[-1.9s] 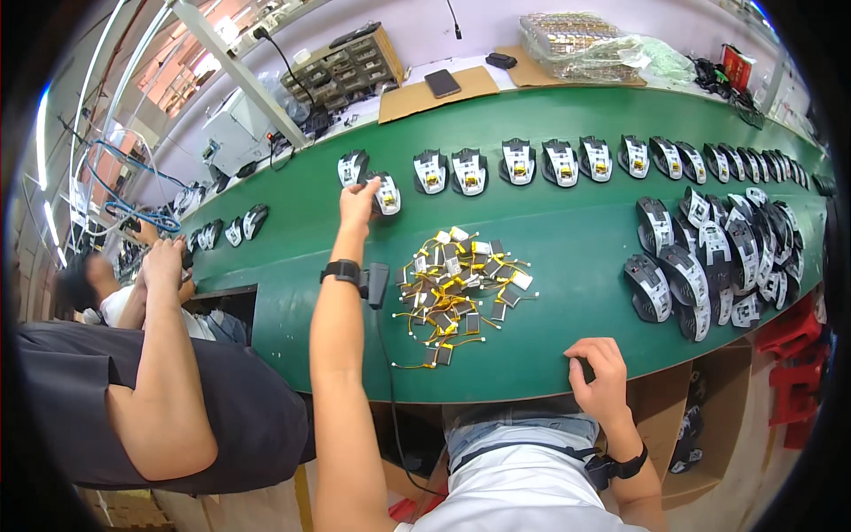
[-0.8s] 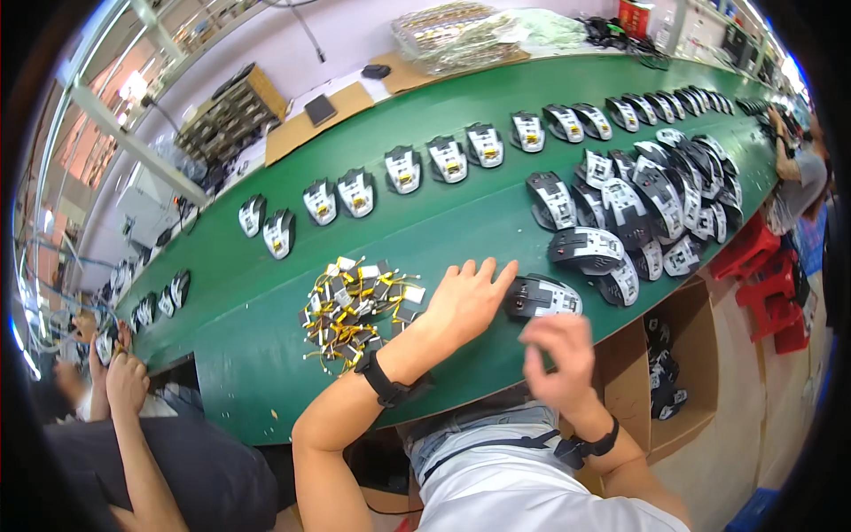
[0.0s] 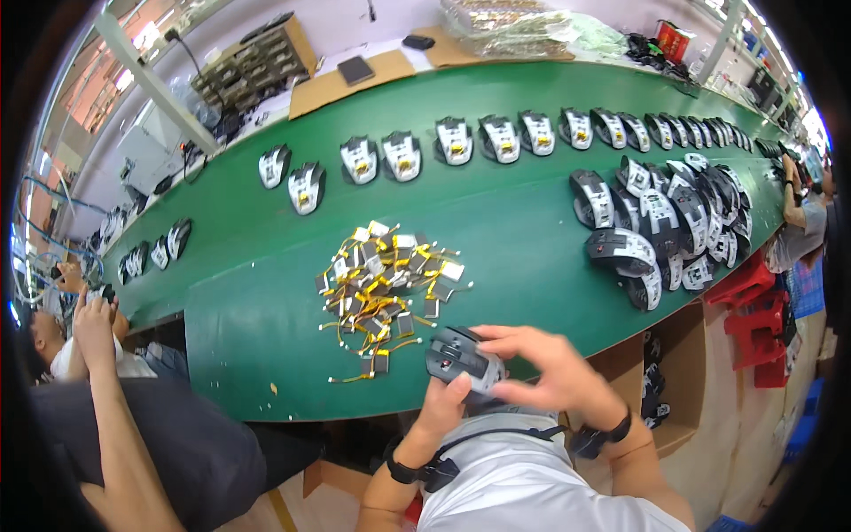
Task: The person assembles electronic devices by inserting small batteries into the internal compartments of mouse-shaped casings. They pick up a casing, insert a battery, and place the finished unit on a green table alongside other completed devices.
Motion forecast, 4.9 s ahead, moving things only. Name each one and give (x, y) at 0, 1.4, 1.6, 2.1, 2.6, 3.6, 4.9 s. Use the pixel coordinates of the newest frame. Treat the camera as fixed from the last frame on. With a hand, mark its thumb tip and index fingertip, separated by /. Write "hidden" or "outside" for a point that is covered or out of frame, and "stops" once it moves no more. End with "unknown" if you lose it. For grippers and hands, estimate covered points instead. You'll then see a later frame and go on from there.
black and silver mouse casing: (465, 362) (434, 366) (437, 365) (433, 357) (429, 355) (414, 352) (429, 350)
small battery with yellow wires: hidden (516, 334) (518, 335) hidden hidden (516, 362) (463, 377)
left hand: (471, 381)/(482, 333) (433, 387)/(453, 323) (441, 388)/(455, 323) (384, 352)/(436, 299) (374, 337)/(423, 299) (348, 362)/(400, 289) (373, 333)/(429, 297)
right hand: (498, 385)/(493, 343) (492, 331)/(492, 320) (494, 333)/(494, 322) (495, 361)/(498, 357) (494, 392)/(492, 380) (498, 375)/(493, 355) (469, 382)/(462, 366)

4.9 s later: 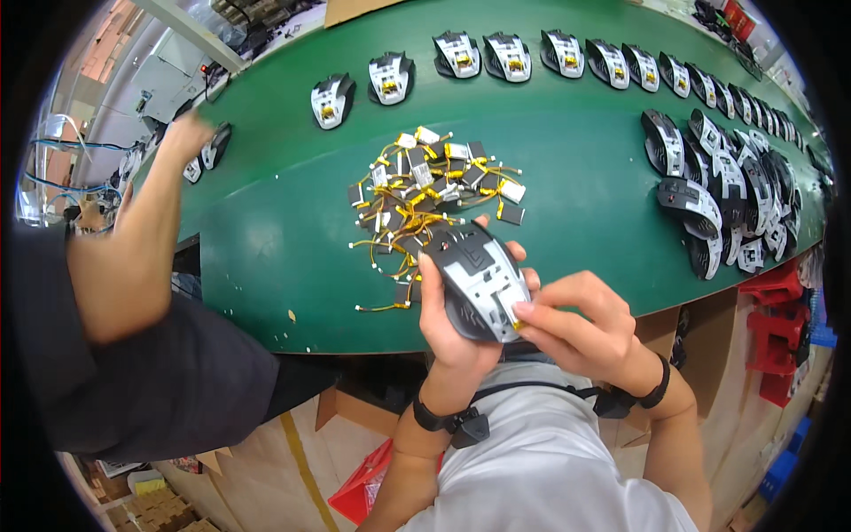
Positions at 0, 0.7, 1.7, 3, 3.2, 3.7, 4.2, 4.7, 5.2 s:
black and silver mouse casing: (479, 282) (497, 287) (457, 286) (464, 309) (465, 315) (466, 317) (462, 317) (471, 311) (544, 245)
small battery with yellow wires: (520, 321) (534, 329) (499, 311) (516, 330) (520, 345) (520, 343) (510, 340) (495, 343) (532, 305)
left hand: (413, 256)/(485, 218) (425, 257)/(507, 218) (387, 275)/(451, 221) (386, 348)/(436, 223) (384, 385)/(440, 231) (394, 394)/(434, 234) (396, 380)/(433, 239) (389, 324)/(456, 229) (523, 312)/(494, 235)
right hand: (523, 326)/(523, 306) (535, 329)/(547, 317) (512, 335)/(510, 323) (544, 335)/(528, 303) (526, 338)/(508, 339) (519, 338)/(499, 336) (512, 334)/(494, 342) (518, 337)/(490, 341) (561, 285)/(532, 248)

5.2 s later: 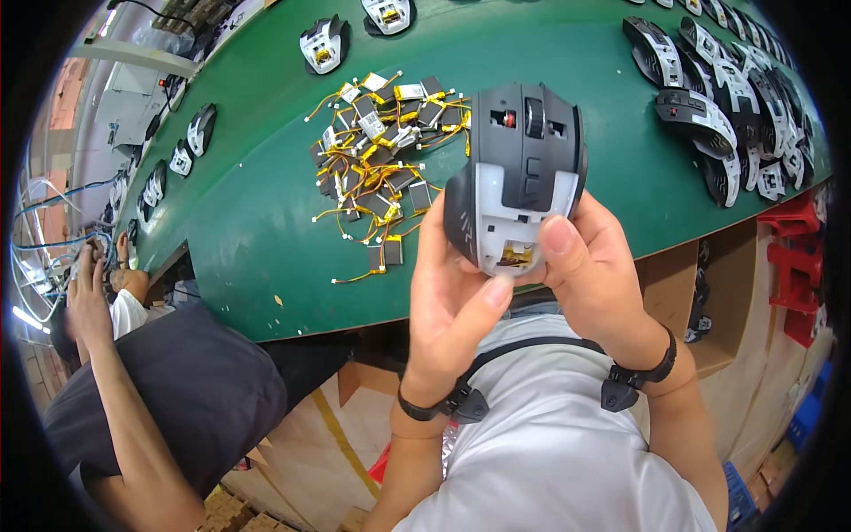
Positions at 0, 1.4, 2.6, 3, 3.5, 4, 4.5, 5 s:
black and silver mouse casing: (519, 180) (533, 159) (283, 76) (291, 15) stops
black and silver mouse casing: (695, 121) (695, 121) (695, 121) (692, 122) (542, 318) (510, 291) (458, 227) (419, 178)
small battery with yellow wires: (516, 254) (520, 239) hidden (277, 27) stops
small battery with yellow wires: hidden hidden hidden hidden hidden hidden (518, 136) (567, 240)
left hand: (496, 267)/(456, 176) (506, 257)/(459, 166) (256, 101)/(280, 92) (288, 51)/(265, 66) (507, 293)/(547, 245) (488, 319)/(527, 253) (403, 238)/(458, 175) (353, 206)/(402, 130)
right hand: (539, 227)/(502, 185) (538, 229)/(518, 168) (636, 144)/(650, 129) (694, 151)/(706, 99) (577, 338)/(528, 273) (493, 106)/(499, 95) (553, 156)/(533, 134) (550, 203)/(549, 199)

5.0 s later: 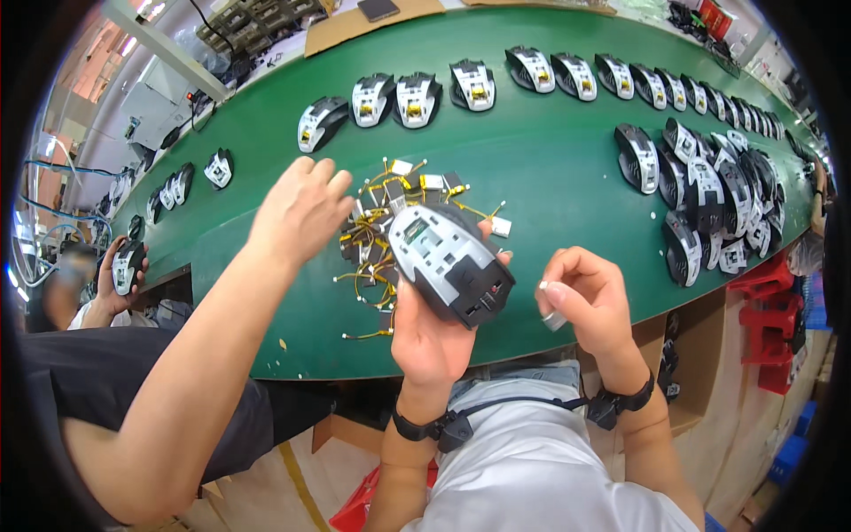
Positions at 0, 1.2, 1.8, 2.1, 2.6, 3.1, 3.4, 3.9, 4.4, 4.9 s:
black and silver mouse casing: (449, 263) (464, 277) (467, 290) (463, 292) (471, 286) (460, 298) (458, 331) (442, 305) (449, 281) (451, 269)
small battery with yellow wires: (555, 319) hidden hidden hidden hidden hidden hidden (521, 366) (500, 377) (495, 375)
left hand: (399, 278)/(438, 221) (430, 282)/(479, 226) (430, 295)/(478, 243) (425, 292)/(471, 240) (445, 296)/(464, 236) (441, 333)/(472, 241) (473, 359)/(481, 260) (407, 342)/(436, 249) (411, 288)/(441, 238) (409, 270)/(447, 228)
right hand: (544, 292)/(543, 288) (568, 305)/(575, 301) (535, 354)/(525, 335) (535, 349)/(523, 330) (518, 340)/(512, 334) (507, 350)/(499, 345) (508, 370)/(495, 362) (503, 377)/(488, 360) (500, 343)/(492, 325) (498, 365)/(486, 358)

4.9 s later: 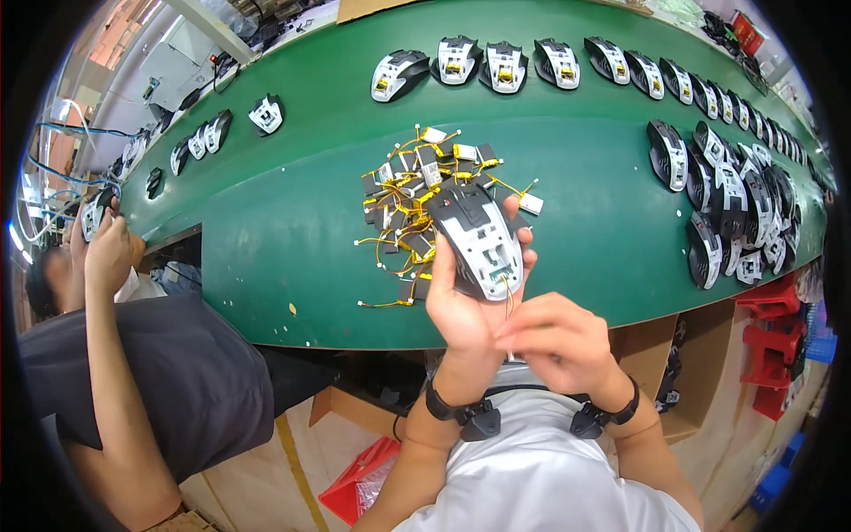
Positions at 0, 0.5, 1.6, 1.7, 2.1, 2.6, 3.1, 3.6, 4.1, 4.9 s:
black and silver mouse casing: (476, 239) (488, 241) (468, 255) (466, 250) (481, 246) (488, 255) (499, 253) (474, 245) (461, 242) (408, 187)
small battery with yellow wires: (513, 354) (489, 371) (503, 295) (502, 282) (513, 294) (518, 300) (525, 296) (512, 285) (498, 276) (417, 223)
left hand: (432, 236)/(475, 196) (444, 233)/(496, 196) (428, 253)/(471, 208) (427, 250)/(467, 205) (443, 253)/(490, 203) (457, 261)/(503, 208) (460, 252)/(509, 207) (439, 255)/(481, 199) (421, 248)/(463, 194) (372, 171)/(421, 148)
right hand: (516, 344)/(506, 334) (512, 358)/(493, 349) (541, 314)/(532, 292) (533, 307)/(528, 288) (528, 315)/(530, 287) (531, 315)/(552, 298) (540, 315)/(550, 299) (535, 299)/(538, 291) (520, 316)/(502, 290) (594, 288)/(590, 264)

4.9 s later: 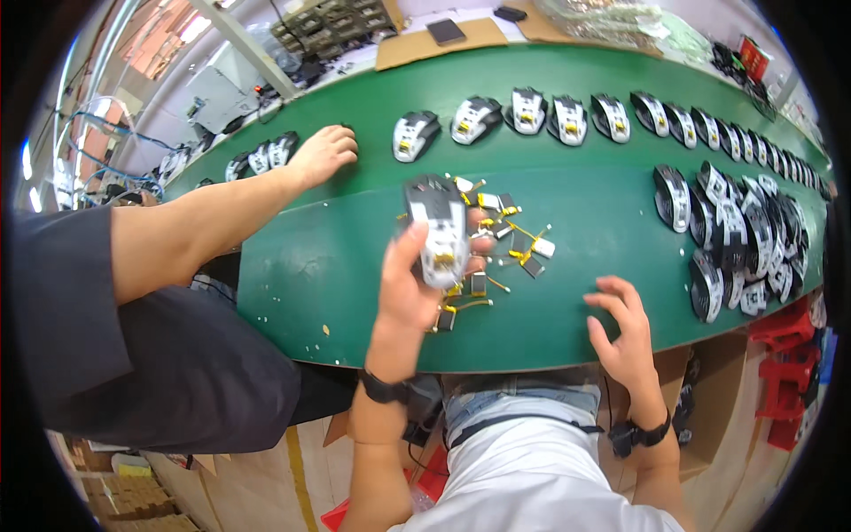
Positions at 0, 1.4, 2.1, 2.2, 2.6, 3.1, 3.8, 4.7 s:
black and silver mouse casing: (437, 230) (402, 140) stops
black and silver mouse casing: hidden hidden hidden outside outside outside outside (668, 513)
small battery with yellow wires: (444, 261) (402, 141) stops
left hand: (409, 215)/(450, 197) (583, 349)/(579, 301) (640, 324)/(648, 312) (640, 313)/(648, 300) (678, 353)/(680, 338) (657, 354)/(679, 318) (664, 414)/(695, 400) (655, 341)/(669, 284)
right hand: (598, 323)/(594, 301) (637, 336)/(652, 315) (635, 437)/(629, 434) (581, 454)/(573, 454) (550, 432)/(543, 435) (562, 494)/(558, 494) (546, 522)/outside (642, 518)/(646, 517)

